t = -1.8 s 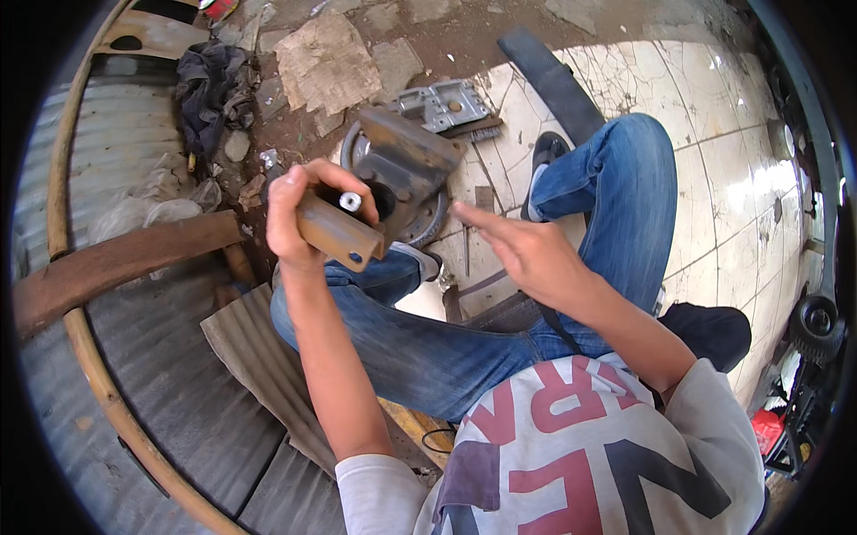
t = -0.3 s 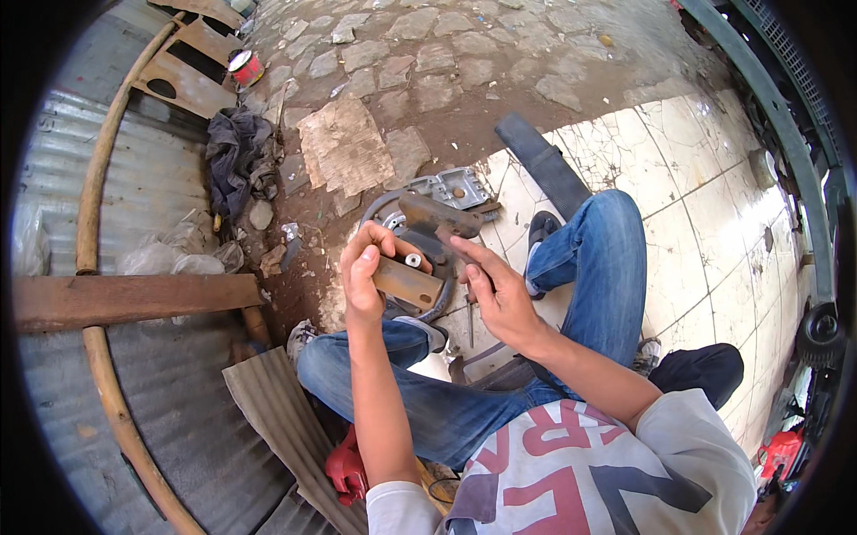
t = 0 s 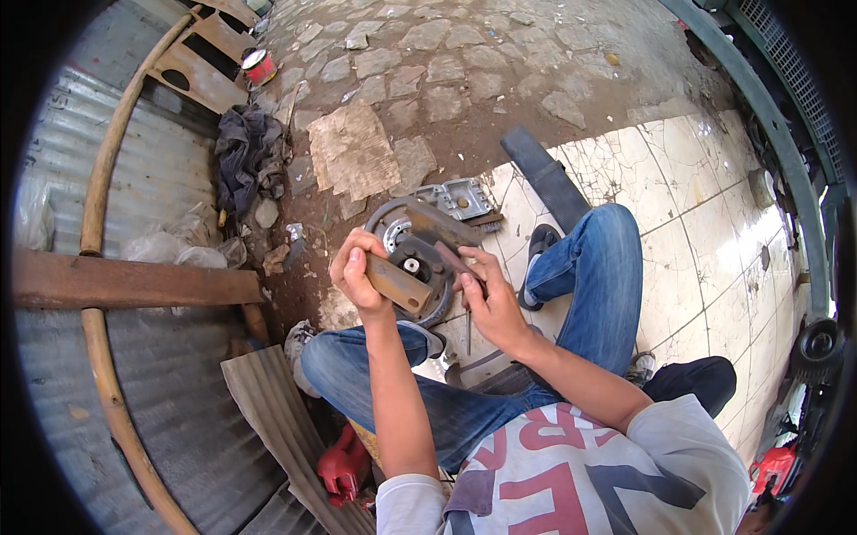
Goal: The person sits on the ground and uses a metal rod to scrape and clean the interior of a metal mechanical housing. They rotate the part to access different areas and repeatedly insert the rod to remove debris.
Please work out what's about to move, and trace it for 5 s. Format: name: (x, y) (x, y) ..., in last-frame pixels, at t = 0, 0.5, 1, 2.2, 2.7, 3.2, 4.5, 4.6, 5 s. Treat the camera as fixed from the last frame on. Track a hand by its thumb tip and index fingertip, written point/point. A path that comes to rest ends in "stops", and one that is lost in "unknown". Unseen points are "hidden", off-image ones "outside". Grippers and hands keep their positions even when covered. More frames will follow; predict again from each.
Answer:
rusty metal housing with shaft: (420, 258) (401, 262) (405, 239) (409, 241) (411, 230) (426, 225) (414, 236) (415, 239) (418, 253)
folded brown sandpaper strip: (453, 261) (443, 263) (451, 242) (446, 268) (453, 249) (465, 238) (442, 260) (441, 251) (444, 263)
left hand: (355, 251)/(377, 253) (329, 255)/(357, 257) (329, 231)/(359, 230) (377, 224)/(366, 205) (383, 242)/(363, 202) (404, 249)/(375, 215) (346, 200)/(395, 224) (347, 207)/(394, 226) (361, 223)/(397, 237)
right hand: (464, 276)/(455, 256) (452, 281)/(448, 262) (459, 259)/(455, 241) (444, 287)/(449, 261) (459, 264)/(456, 231) (476, 261)/(472, 224) (456, 284)/(444, 254) (456, 272)/(444, 244) (457, 277)/(441, 244)

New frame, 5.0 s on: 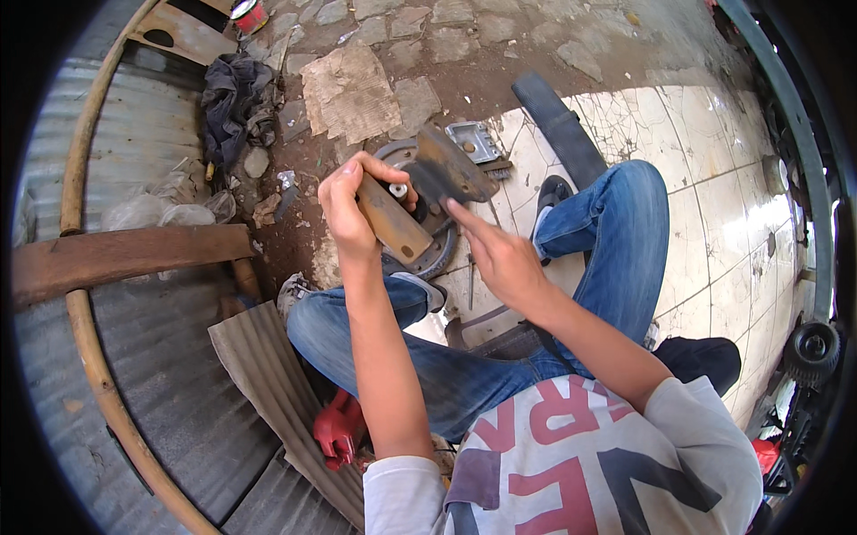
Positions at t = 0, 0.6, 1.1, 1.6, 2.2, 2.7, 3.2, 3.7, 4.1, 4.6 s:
rusty metal housing with shaft: (420, 197) (386, 174) (395, 178) (387, 188) (388, 187) (385, 187) (381, 187) (387, 191) stops
folded brown sandpaper strip: (449, 209) (514, 214) (513, 212) (450, 204) (430, 178) (433, 176) (497, 202) (482, 194) (451, 191) (453, 184)
left hand: (350, 161)/(394, 177) (319, 144)/(338, 155) (328, 155)/(348, 152) (300, 192)/(326, 183) (303, 190)/(328, 182) (307, 195)/(331, 194) (300, 196)/(322, 196) (310, 195)/(333, 194) (307, 199)/(330, 198) (314, 196)/(336, 197)
right hand: (463, 225)/(446, 188) (516, 233)/(504, 213) (509, 229)/(496, 214) (454, 223)/(448, 187) (454, 204)/(438, 173) (457, 204)/(436, 171) (492, 210)/(490, 193) (477, 205)/(470, 175) (458, 211)/(448, 179) (461, 197)/(458, 175)

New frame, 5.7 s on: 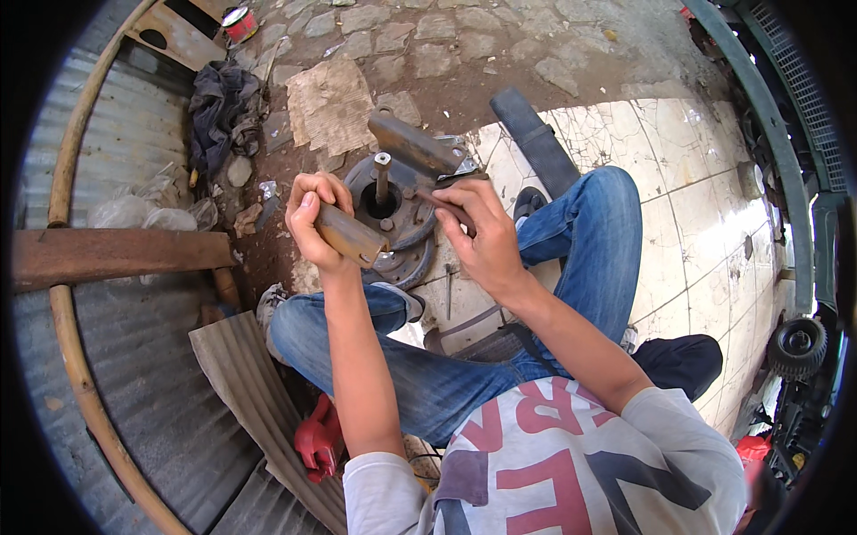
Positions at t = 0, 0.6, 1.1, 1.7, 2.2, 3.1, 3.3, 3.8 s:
folded brown sandpaper strip: (443, 207) (426, 196) (419, 191) (416, 184) (414, 190) (415, 208) (418, 214) (420, 219)
left hand: (309, 195)/(329, 199) (308, 198)/(327, 201) (306, 200)/(325, 203) (307, 196)/(326, 204) (304, 192)/(328, 200) (342, 174)/(370, 191) (343, 174)/(371, 192) (338, 179)/(370, 198)
right hand: (440, 215)/(441, 193) (441, 214)/(429, 185) (441, 219)/(421, 185) (437, 215)/(417, 177) (436, 221)/(415, 186) (433, 237)/(420, 205) stops

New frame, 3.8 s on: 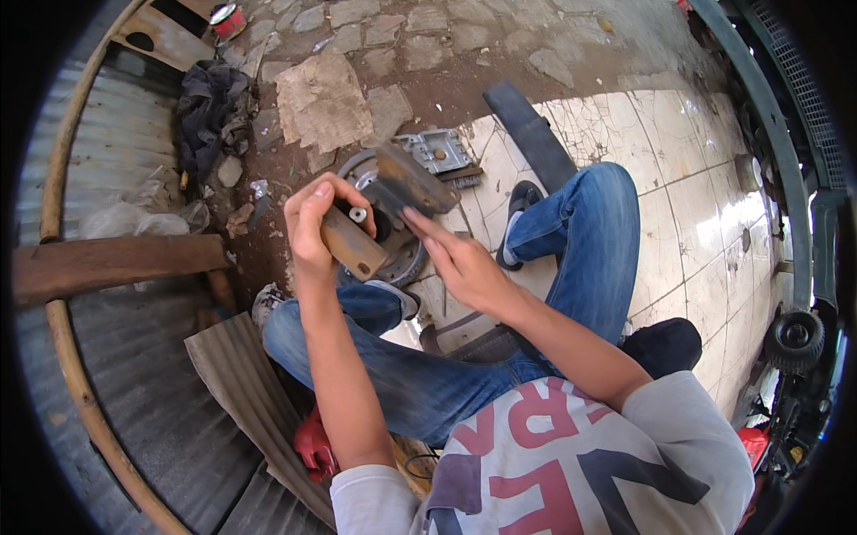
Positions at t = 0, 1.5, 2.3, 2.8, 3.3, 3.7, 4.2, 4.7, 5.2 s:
rusty metal housing with shaft: (382, 214) (397, 203) (370, 181) (342, 181) (351, 150) (354, 143) (335, 167) stops
folded brown sandpaper strip: (412, 222) (482, 254) (474, 249) (470, 230) hidden hidden hidden hidden hidden
metal scraper rod: (445, 297) (445, 297) (445, 297) (445, 297) (447, 276) (449, 261) (451, 242) hidden hidden
left hand: (325, 187)/(359, 205) (342, 168)/(371, 190) (300, 148)/(324, 160) (263, 155)/(295, 165) (284, 146)/(318, 168) (285, 137)/(317, 155) (263, 157)/(298, 172) (262, 149)/(302, 166) (253, 165)/(297, 183)
right hand: (429, 242)/(410, 211) (475, 267)/(471, 222) (466, 259)/(476, 234) (466, 234)/(469, 216) (453, 304)/(451, 302) (451, 281)/(452, 282) (477, 251)/(471, 247) (475, 258)/(476, 243) (460, 253)/(459, 249)

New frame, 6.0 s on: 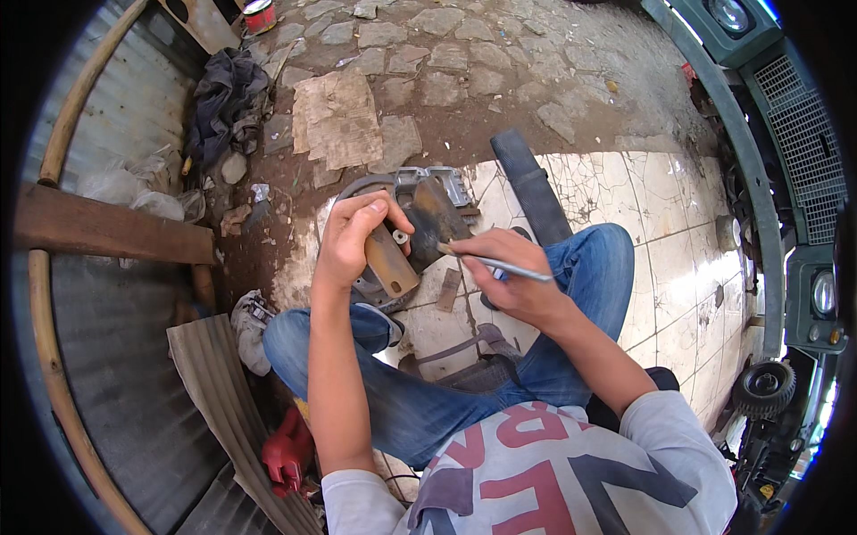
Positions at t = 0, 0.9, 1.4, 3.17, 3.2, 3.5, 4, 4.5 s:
rusty metal housing with shaft: (412, 241) (407, 246) (410, 245) (410, 235) (409, 233) (406, 226) (404, 206) (410, 215)
metal scraper rod: (498, 265) (467, 274) (482, 293) (495, 289) (495, 286) (498, 266) (514, 249) (508, 235)
left hand: (381, 205)/(404, 230) (375, 201)/(399, 236) (367, 204)/(392, 232) (358, 192)/(384, 209) (354, 192)/(380, 205) (365, 205)/(344, 196) (364, 191)/(333, 179) (373, 225)/(342, 207)
right hand: (475, 252)/(468, 238) (444, 261)/(442, 253) (447, 271)/(447, 263) (452, 269)/(449, 257) (455, 275)/(452, 263) (452, 253)/(450, 242) (459, 239)/(458, 225) (449, 227)/(447, 212)

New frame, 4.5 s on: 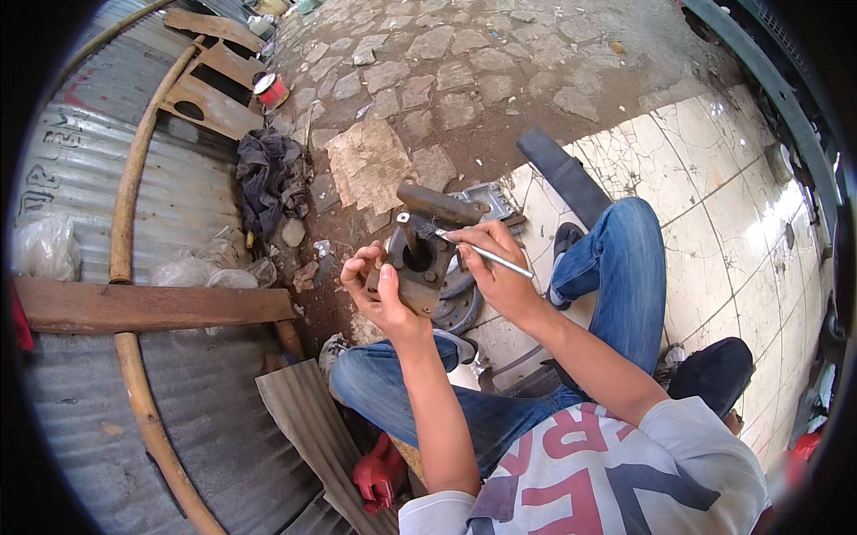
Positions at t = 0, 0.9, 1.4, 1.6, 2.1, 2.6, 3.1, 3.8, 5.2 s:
rusty metal housing with shaft: (418, 251) (463, 296) (443, 281) (442, 272) (436, 271) (443, 263) (421, 242) stops
metal scraper rod: (486, 254) (435, 224) (461, 206) (449, 196) (466, 199) (484, 193) (498, 209) (486, 256) (497, 273)
left hand: (388, 268)/(360, 260) (414, 279)/(394, 245) (392, 291)/(367, 272) (411, 289)/(374, 267) (421, 283)/(367, 258) (384, 277)/(377, 252) (374, 250)/(391, 242) (414, 245)/(407, 250) (408, 250)/(398, 248)
right hand: (459, 251)/(454, 238) (427, 247)/(429, 258) (440, 215)/(427, 213) (436, 200)/(424, 197) (447, 207)/(432, 206) (463, 198)/(442, 201) (441, 205)/(433, 183) (468, 247)/(454, 232) (474, 261)/(467, 255)

